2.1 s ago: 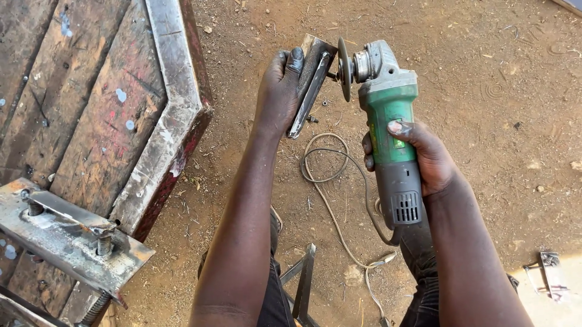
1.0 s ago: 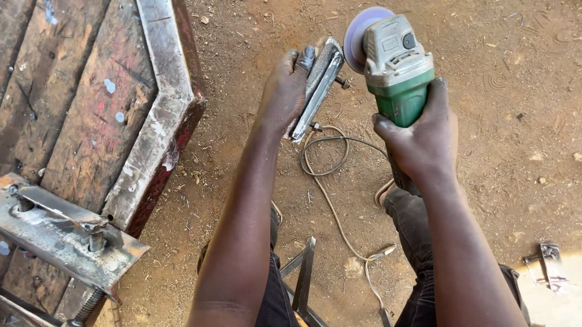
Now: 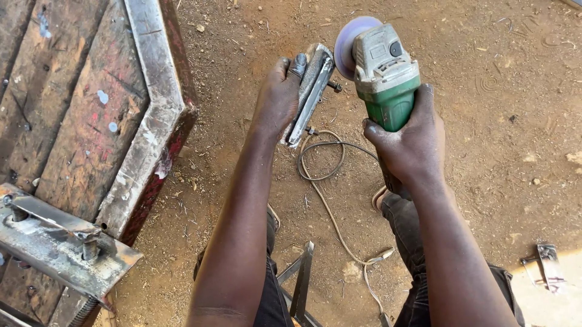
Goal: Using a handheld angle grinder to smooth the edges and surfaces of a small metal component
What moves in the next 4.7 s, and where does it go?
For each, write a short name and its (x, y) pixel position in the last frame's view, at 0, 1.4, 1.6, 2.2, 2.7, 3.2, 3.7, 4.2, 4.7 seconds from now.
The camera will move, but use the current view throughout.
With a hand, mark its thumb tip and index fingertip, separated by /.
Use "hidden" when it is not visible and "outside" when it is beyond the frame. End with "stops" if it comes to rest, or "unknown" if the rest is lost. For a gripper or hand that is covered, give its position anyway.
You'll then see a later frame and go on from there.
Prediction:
green angle grinder: (389, 103) (387, 107) (397, 104) (353, 139) (349, 141) (342, 140) (342, 140) (355, 133) (356, 132)
dark steel bracket with bolts: (308, 94) (315, 83) (303, 72) (243, 69) (249, 65) (248, 75) (248, 76) (250, 68) (243, 70)
left hand: (302, 55)/(306, 75) (314, 91)/(314, 73) (293, 75)/(290, 60) (224, 45)/(228, 48) (236, 45)/(228, 58) (233, 50)/(231, 70) (228, 54)/(237, 61) (197, 56)/(231, 44) (194, 47)/(225, 42)
right hand: (368, 123)/(403, 103) (368, 132)/(405, 105) (378, 126)/(411, 107) (358, 136)/(331, 143) (352, 139)/(330, 143) (338, 146)/(338, 132) (338, 147)/(340, 131) (354, 134)/(341, 134) (354, 134)/(343, 135)

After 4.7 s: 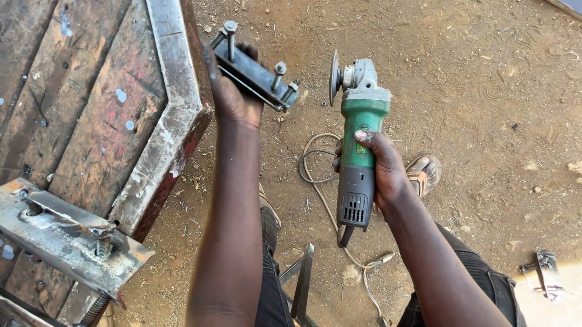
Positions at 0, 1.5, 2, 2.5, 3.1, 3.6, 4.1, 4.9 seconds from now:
green angle grinder: (362, 136) (341, 149) (339, 154) (344, 155) (341, 151) (341, 150) (345, 148) (340, 137)
dark steel bracket with bolts: (252, 72) (247, 88) (244, 88) (250, 91) (248, 90) (248, 91) (245, 93) (251, 93)
left hand: (205, 48)/(236, 43) (213, 85)/(224, 60) (206, 75)/(220, 58) (208, 73)/(227, 64) (215, 78)/(224, 66) (219, 84)/(225, 63) (209, 93)/(214, 66) (207, 76)/(225, 72)
right hand: (361, 139)/(349, 139) (329, 164)/(343, 127) (323, 165)/(335, 131) (347, 158)/(326, 155) (337, 164)/(338, 140) (328, 168)/(332, 140) (337, 167)/(341, 140) (329, 161)/(355, 122)

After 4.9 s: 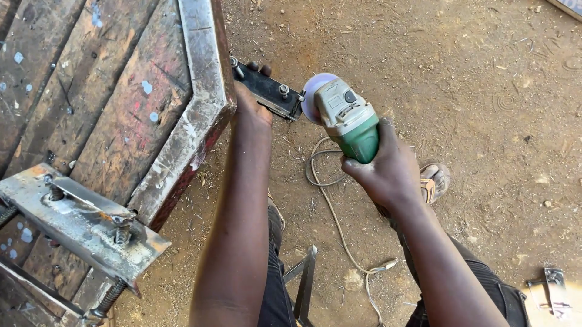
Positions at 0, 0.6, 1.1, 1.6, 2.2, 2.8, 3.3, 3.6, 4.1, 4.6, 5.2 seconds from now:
green angle grinder: (356, 138) (394, 122) (417, 130) (424, 127) (419, 124) (451, 107) (429, 123) (406, 130) (402, 136) (409, 131) (396, 144)
dark steel bracket with bolts: (266, 91) (280, 92) (333, 231) hidden hidden hidden hidden hidden hidden hidden hidden
grey rust-spotted steel bracket with bolts: (85, 223) (85, 223) (85, 223) (85, 223) (129, 209) (355, 186) (335, 132) (331, 133) (333, 142) (332, 139) (320, 113)
left hand: (225, 71)/(242, 69) (245, 71)/(262, 73) (338, 213)/(327, 185) unknown
right hand: (344, 161)/(372, 123) (374, 140)/(402, 121) (394, 135)/(410, 125) (408, 129)/(423, 121) (403, 126)/(421, 117) (432, 111)/(447, 105) (407, 133)/(435, 116) (384, 147)/(415, 121) (383, 158)/(413, 123) (389, 154)/(421, 118) (380, 168)/(402, 132)

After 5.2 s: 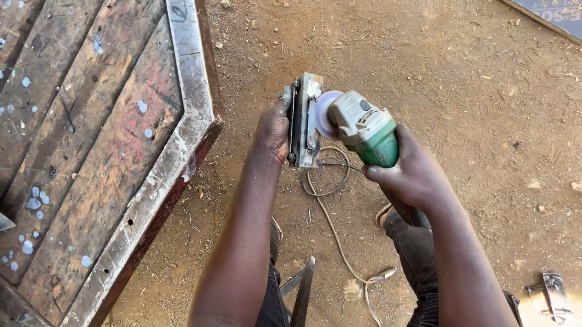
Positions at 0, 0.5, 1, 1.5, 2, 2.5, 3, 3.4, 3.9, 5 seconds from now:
green angle grinder: (376, 145) (367, 165) (364, 171) (363, 172) (364, 164) (363, 153) (360, 151) (361, 153) (361, 148) (374, 135)
grey rust-spotted steel bracket with bolts: (306, 120) (286, 104) (275, 100) (277, 99) (266, 99) (272, 101) (293, 109) (282, 104) (303, 113) (320, 110)
left hand: (299, 101)/(304, 106) (272, 88)/(279, 81) (251, 81)/(259, 77) (248, 78)/(259, 76) (234, 77)/(246, 75) (251, 77)/(250, 84) (275, 82)/(275, 88) (261, 82)/(262, 85) (285, 81)/(289, 93) (301, 93)/(316, 119)
right hand: (362, 169)/(382, 135) (363, 196)/(369, 155) (360, 203)/(360, 163) (361, 205)/(362, 168) (357, 195)/(367, 154) (355, 183)/(375, 144) (353, 180)/(372, 139) (357, 183)/(373, 144) (354, 175)/(375, 138) (360, 159)/(389, 136)

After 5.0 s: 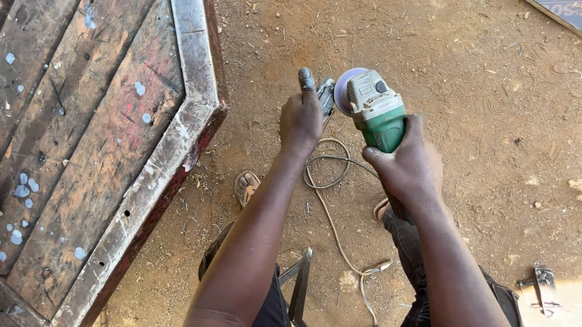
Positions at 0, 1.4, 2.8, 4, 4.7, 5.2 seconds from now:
green angle grinder: (382, 127) (384, 123) (398, 121) (401, 122) (372, 137) (373, 141)
grey rust-spotted steel bracket with bolts: (325, 100) (331, 97) (326, 102) (315, 115) (295, 95) (300, 92)
left hand: (308, 80)/(322, 109) (317, 80)/(327, 113) (313, 70)/(321, 102) (301, 85)/(308, 93) (274, 66)/(297, 74) (279, 61)/(301, 63)
right hand: (367, 151)/(398, 128) (365, 150)/(401, 126) (381, 146)/(413, 126) (378, 138)/(412, 114) (365, 162)/(374, 123) (367, 165)/(370, 113)

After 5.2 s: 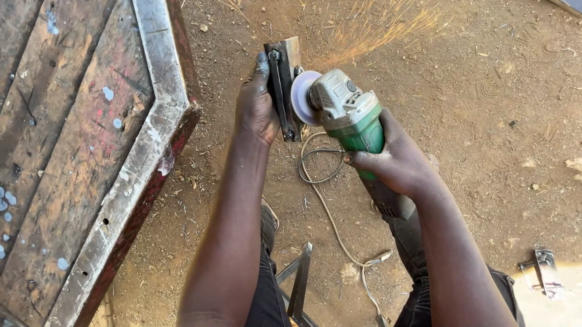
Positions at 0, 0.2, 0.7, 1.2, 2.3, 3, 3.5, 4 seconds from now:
grey rust-spotted steel bracket with bolts: (285, 89) (280, 90) (285, 90) (281, 88) (282, 88) (276, 101) (282, 102) (285, 102)
left hand: (260, 58)/(284, 60) (256, 58)/(279, 61) (259, 58)/(281, 58) (259, 55)/(279, 54) (257, 55)/(280, 58) (269, 72)/(276, 80) (267, 79)/(275, 86) (277, 75)/(282, 83)
right hand: (354, 160)/(357, 107) (351, 161)/(355, 115) (349, 157)/(352, 103) (343, 159)/(348, 109) (354, 158)/(358, 108) (342, 159)/(354, 120) (341, 158)/(355, 116) (341, 158)/(354, 114)

